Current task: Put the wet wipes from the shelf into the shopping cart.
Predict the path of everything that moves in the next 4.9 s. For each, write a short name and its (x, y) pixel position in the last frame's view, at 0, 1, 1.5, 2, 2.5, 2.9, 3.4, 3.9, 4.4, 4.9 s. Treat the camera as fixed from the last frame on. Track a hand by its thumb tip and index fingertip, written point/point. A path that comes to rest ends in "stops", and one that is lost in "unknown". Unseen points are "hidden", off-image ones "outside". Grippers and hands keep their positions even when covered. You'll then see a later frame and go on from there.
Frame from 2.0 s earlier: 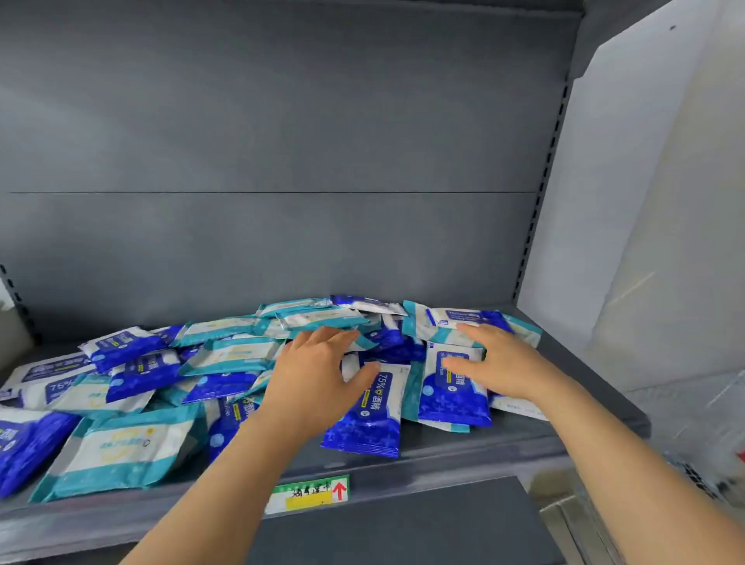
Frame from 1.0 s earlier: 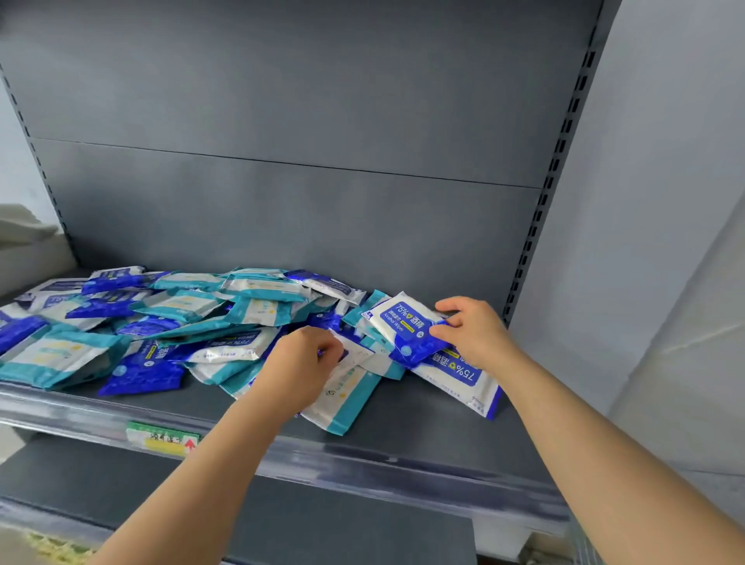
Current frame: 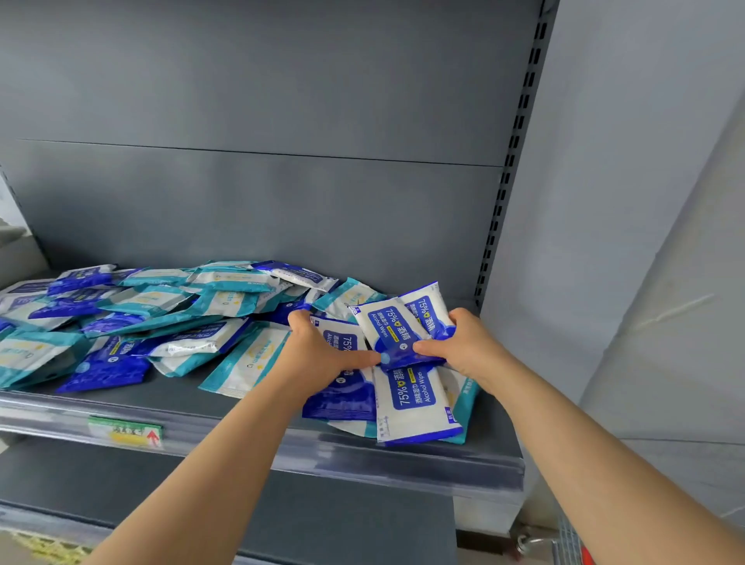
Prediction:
bunch of blue wet wipe packs: (390, 361) (409, 374) (418, 360) (621, 407) outside (697, 526) (614, 559) outside outside outside
left hand: (384, 350)/(319, 322) (411, 381)/(334, 316) (421, 361)/(340, 278) (621, 403)/(519, 288) outside/(724, 408) (721, 529)/(651, 467) (628, 553)/(592, 518) (615, 519)/(605, 506) (683, 435)/(651, 413) (564, 361)/(521, 322)
right hand: (407, 345)/(434, 328) (432, 352)/(445, 350) (455, 330)/(467, 328) (683, 383)/(682, 375) outside (739, 512)/(735, 510) (644, 550)/(639, 548) (651, 533)/(643, 522) (693, 439)/(671, 422) (586, 346)/(554, 310)

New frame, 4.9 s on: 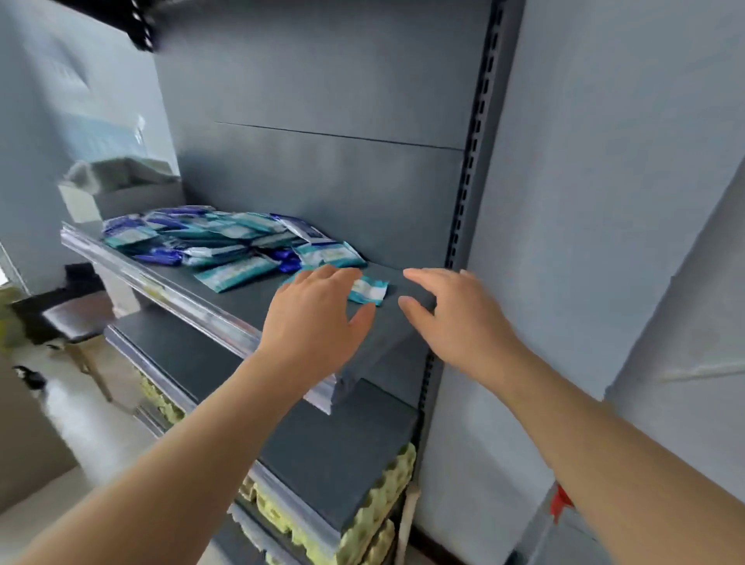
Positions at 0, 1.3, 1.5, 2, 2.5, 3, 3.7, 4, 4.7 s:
bunch of teal wet wipe packs: (340, 270) (320, 274) (327, 265) (331, 272) (328, 277) (348, 288) outside outside outside
left hand: (375, 296)/(362, 262) (275, 253)/(257, 245) (284, 241)/(273, 239) (301, 251)/(295, 241) (313, 257)/(310, 252) (336, 259)/(330, 240) (660, 534)/(638, 494) outside/(640, 558) outside
right hand: (403, 292)/(402, 262) (319, 273)/(337, 273) (334, 251)/(348, 260) (343, 257)/(353, 257) (337, 257)/(345, 254) (366, 267)/(381, 260) (719, 560)/(738, 552) outside outside

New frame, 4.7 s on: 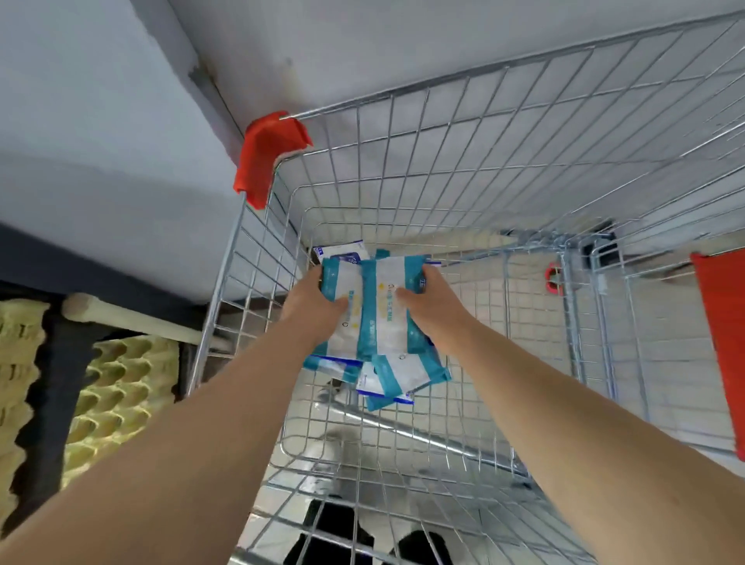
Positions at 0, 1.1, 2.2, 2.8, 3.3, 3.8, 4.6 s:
bunch of teal wet wipe packs: (375, 315) (380, 290) stops

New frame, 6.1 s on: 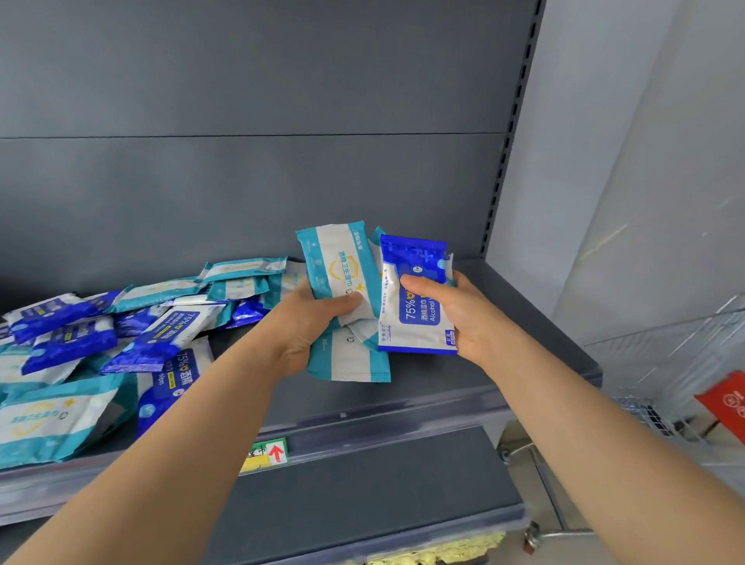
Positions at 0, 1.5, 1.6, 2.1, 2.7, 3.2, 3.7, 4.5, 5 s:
bunch of teal and blue wet wipe packs: (378, 301) (627, 398) (617, 411) (594, 474) (589, 480) stops
bunch of mostly teal wet wipe packs: (244, 285) (244, 285) (244, 285) (244, 285) (244, 285) (244, 285) (244, 285) (244, 285) (270, 287)
left hand: (362, 296)/(354, 285) (630, 385)/(604, 374) (622, 400)/(598, 388) (598, 457)/(569, 444) (594, 415)/(584, 413) (624, 307)/(605, 301) (580, 259)/(550, 248) (246, 282)/(220, 268) (243, 283)/(232, 270)
right hand: (399, 279)/(412, 276) (652, 380)/(657, 378) (643, 396)/(647, 390) (618, 457)/(608, 445) (615, 415)/(606, 408) (634, 304)/(619, 295) (587, 256)/(561, 236) (320, 262)/(313, 244) (288, 260)/(308, 262)

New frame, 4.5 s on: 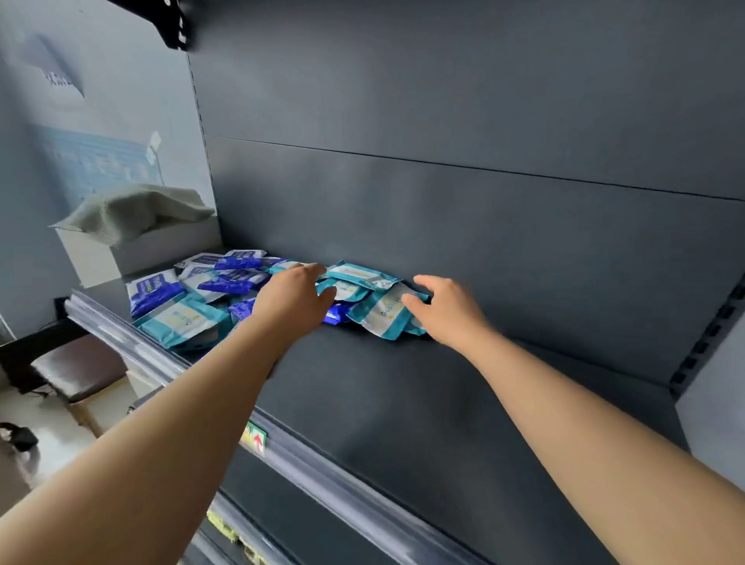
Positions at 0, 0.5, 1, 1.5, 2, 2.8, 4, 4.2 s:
bunch of mostly teal wet wipe packs: (372, 299) (375, 298) (385, 316) (396, 324) (418, 327) (427, 343) (437, 349) (476, 361)
left hand: (330, 285)/(322, 266) (342, 286)/(345, 273) (345, 296)/(355, 283) (353, 309)/(358, 303) (356, 297)/(371, 289) (376, 308)/(370, 307) (423, 324)/(428, 317) (462, 328)/(462, 320)
right hand: (406, 294)/(416, 275) (391, 282)/(417, 292) (396, 308)/(420, 315) (408, 317)/(438, 323) (446, 330)/(473, 327) (458, 339)/(479, 337) (468, 340)/(474, 327) (513, 352)/(522, 339)

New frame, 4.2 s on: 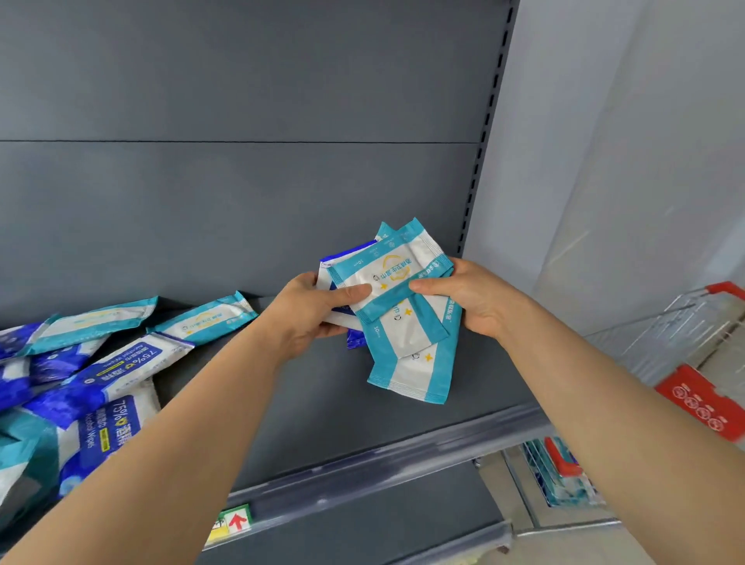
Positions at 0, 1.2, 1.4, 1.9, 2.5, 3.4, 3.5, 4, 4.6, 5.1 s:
bunch of mostly teal wet wipe packs: (396, 305) (663, 363) (625, 376) (561, 417) (551, 423) (655, 370) (655, 370) hidden hidden hidden
teal wet wipe pack: (207, 319) (207, 319) (207, 319) (207, 319) (207, 319) (207, 319) (207, 319) (207, 319) (198, 327) (241, 315)
blue and white wet wipe pack: (111, 375) (111, 375) (111, 375) (111, 375) (111, 375) (111, 375) (111, 375) (111, 375) (111, 375) (127, 375)
left hand: (367, 287)/(349, 283) (645, 349)/(627, 349) (614, 364)/(597, 362) (551, 408)/(540, 407) (540, 421)/(534, 433) (586, 290)/(560, 291) (580, 286)/(550, 284) (358, 373)/(314, 378) (126, 383)/(80, 352) (75, 383)/(79, 380)
right hand: (407, 287)/(407, 275) (665, 357)/(655, 349) (627, 372)/(618, 367) (566, 412)/(561, 407) (555, 417)/(550, 414) (587, 294)/(561, 276) (582, 289)/(553, 268) (403, 322)/(363, 298) (204, 322)/(194, 299) (220, 314)/(241, 307)

